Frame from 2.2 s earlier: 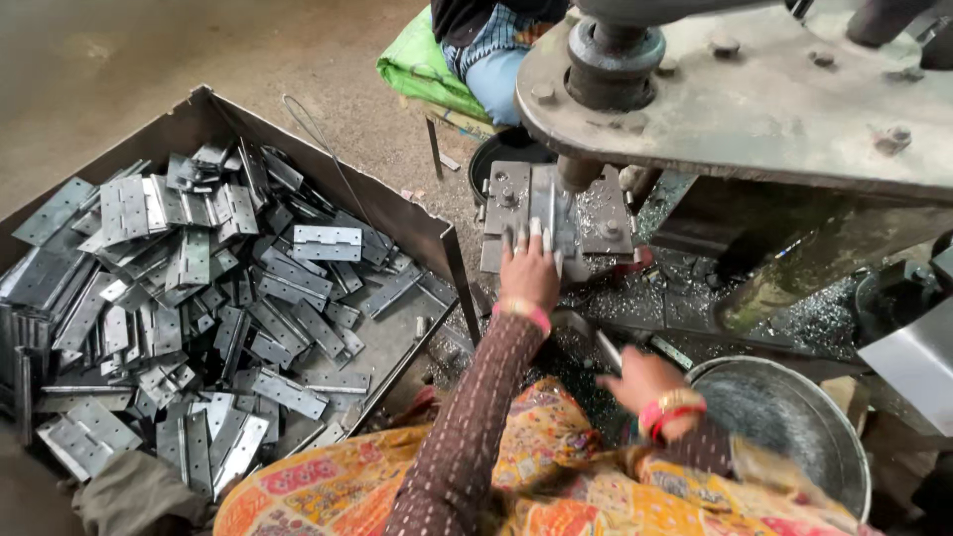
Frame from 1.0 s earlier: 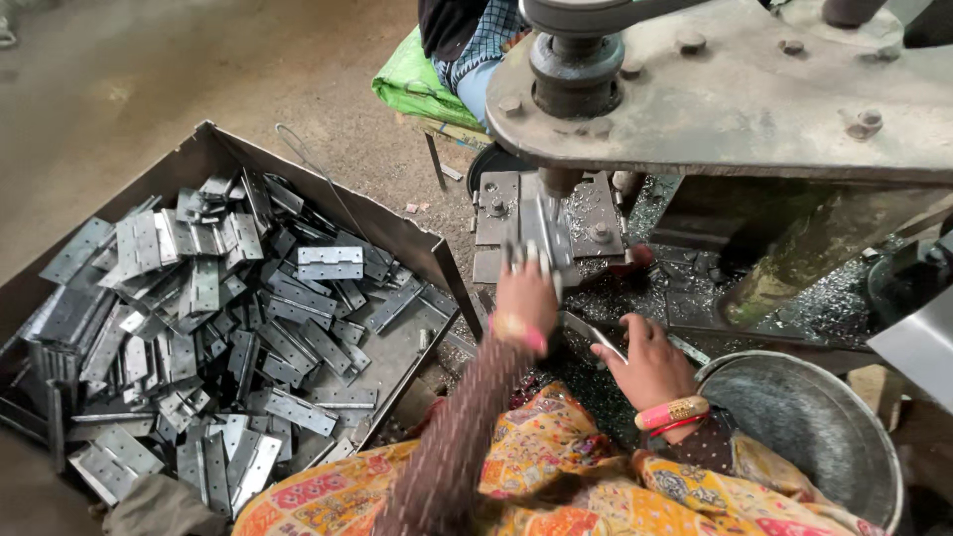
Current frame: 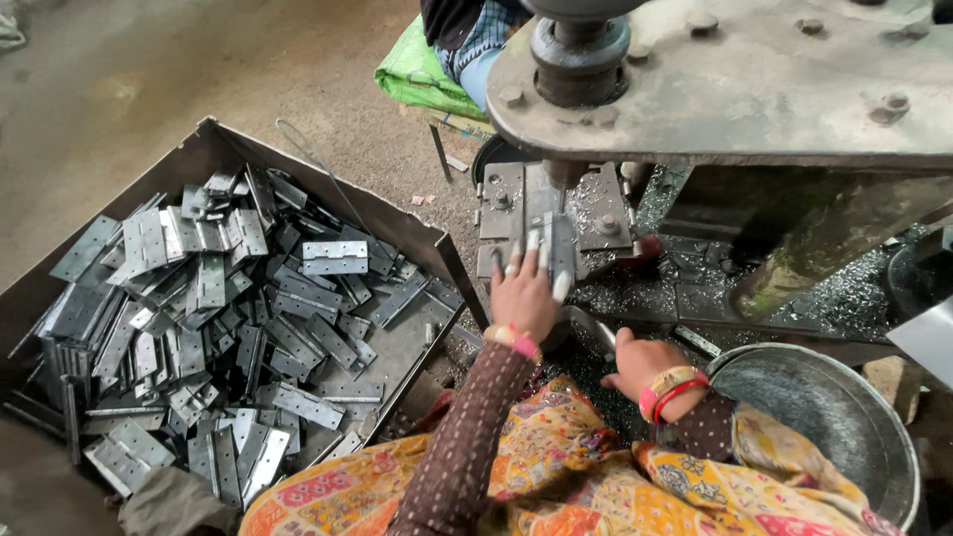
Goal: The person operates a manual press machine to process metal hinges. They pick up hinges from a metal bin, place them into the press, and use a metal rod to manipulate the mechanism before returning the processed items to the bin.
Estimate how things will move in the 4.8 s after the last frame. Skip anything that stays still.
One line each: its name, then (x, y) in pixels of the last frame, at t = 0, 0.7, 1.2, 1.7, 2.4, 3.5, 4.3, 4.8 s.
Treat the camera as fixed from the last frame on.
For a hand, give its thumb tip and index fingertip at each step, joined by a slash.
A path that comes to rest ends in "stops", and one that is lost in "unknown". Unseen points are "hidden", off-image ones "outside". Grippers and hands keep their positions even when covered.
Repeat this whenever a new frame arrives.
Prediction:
bent metal lever handle: (600, 331) (610, 334) (609, 332) (610, 341) (620, 337) (599, 345) (602, 361) (608, 348)
steel hinge: (548, 250) (550, 224) (552, 207) (552, 200) (542, 183) stops
steel hinge: hidden hidden hidden hidden hidden (512, 264) (552, 246) (557, 223)
left hand: (559, 283)/(538, 266) (552, 265)/(545, 258) (555, 254)/(551, 251) (551, 256)/(548, 251) (424, 269)/(407, 255) (511, 315)/(512, 299) (546, 286)/(541, 275) (557, 262)/(546, 253)
right hand: (605, 381)/(631, 350) (610, 366)/(638, 354) (613, 371)/(642, 360) (612, 381)/(642, 367) (635, 385)/(666, 377) (614, 390)/(644, 384) (616, 393)/(642, 390) (622, 394)/(648, 389)

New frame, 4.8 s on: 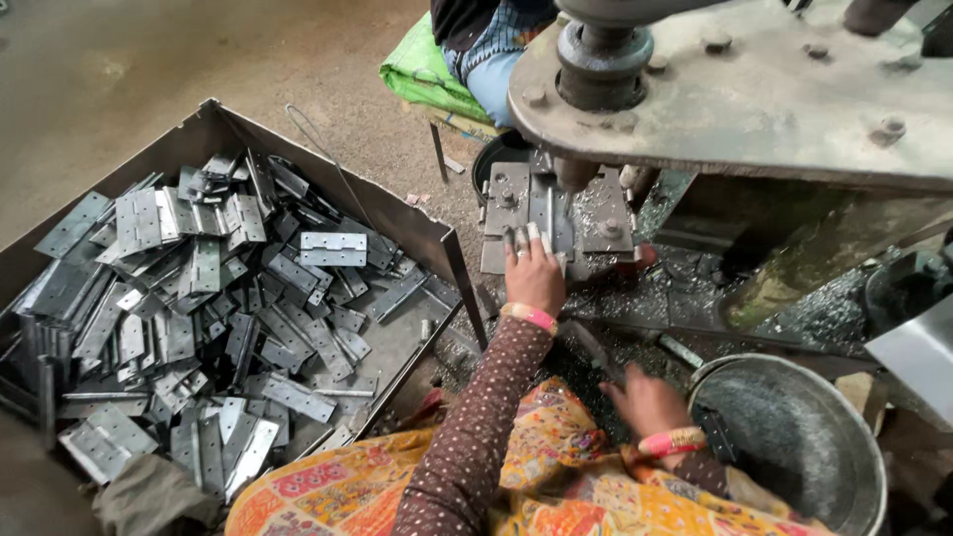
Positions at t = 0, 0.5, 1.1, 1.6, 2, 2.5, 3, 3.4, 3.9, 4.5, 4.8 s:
steel hinge: (551, 225) (546, 226) (548, 206) (548, 195) (544, 234) (539, 242) (505, 252) (545, 255) (550, 243) (549, 224) (550, 207)
left hand: (549, 262)/(539, 253) (544, 274)/(539, 263) (547, 257)/(543, 252) (541, 238)/(540, 235) (552, 275)/(543, 261) (543, 266)/(532, 255) (518, 276)/(499, 250) (550, 288)/(532, 260) (542, 279)/(539, 259) (551, 266)/(543, 257) (554, 253)/(550, 250)
right hand: (604, 393)/(629, 390) (599, 394)/(624, 391) (599, 394)/(625, 393) (603, 399)/(628, 399) (590, 366)/(620, 357) (584, 367)/(612, 347) (585, 376)/(616, 357) (593, 385)/(621, 362) (602, 393)/(625, 382) (599, 382)/(627, 371) (600, 395)/(625, 394)

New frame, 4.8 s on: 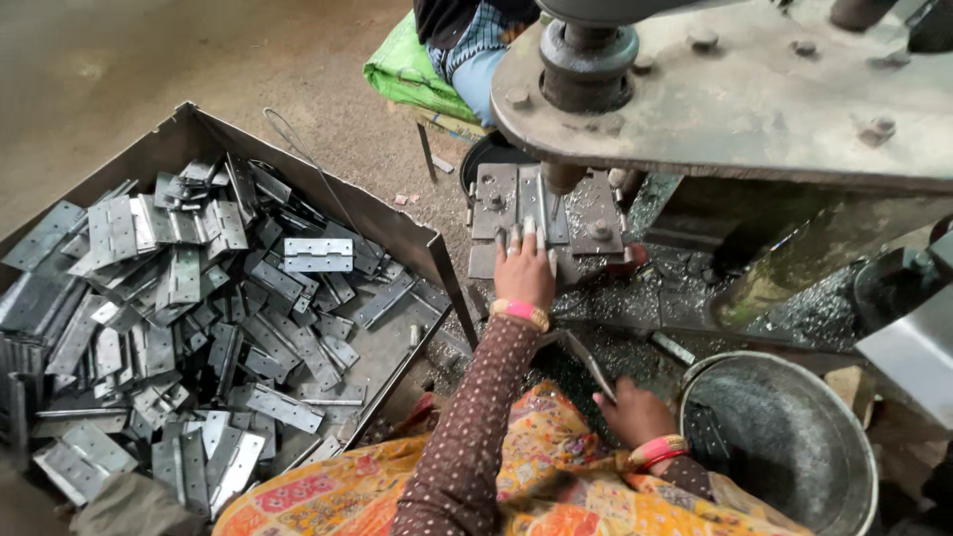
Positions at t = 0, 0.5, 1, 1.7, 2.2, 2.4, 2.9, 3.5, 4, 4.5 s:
bent metal lever handle: (587, 359) (585, 356) (586, 349) (588, 347) (586, 347) (593, 343) (584, 380) (595, 355) (603, 337) (600, 341)
steel hinge: hidden hidden hidden (372, 278) (524, 260) (539, 271) (547, 256) (551, 242) (551, 233) (550, 233)
left hand: (547, 254)/(542, 251) (535, 239)/(532, 236) (342, 334)/(322, 338) (377, 294)/(357, 277) (527, 294)/(498, 249) (547, 321)/(532, 290) (550, 294)/(541, 274) (551, 262)/(541, 261) (557, 267)/(546, 263) (548, 275)/(543, 272)
right hand: (598, 396)/(623, 393) (592, 395)/(619, 392) (602, 395)/(635, 388) (602, 392)/(629, 386) (600, 395)/(628, 387) (600, 389)/(628, 377) (597, 423)/(622, 417) (612, 397)/(635, 396) (611, 376)/(636, 369) (610, 381)/(634, 372)

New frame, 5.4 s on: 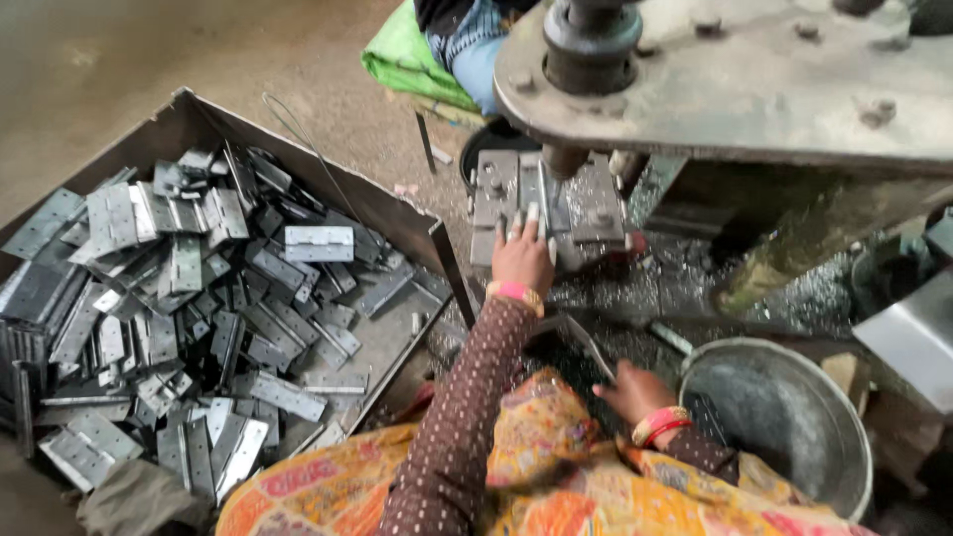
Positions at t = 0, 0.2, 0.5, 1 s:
bent metal lever handle: (588, 345) (597, 325) (595, 355) (587, 324)
steel hinge: (543, 198) (544, 189) (546, 188) (556, 275)
left hand: (547, 254)/(543, 254) (536, 241)/(537, 241) (537, 228)/(536, 228) (546, 300)/(547, 274)
right hand: (599, 395)/(626, 387) (602, 370)/(627, 360) (606, 390)/(629, 391) (599, 336)/(633, 312)

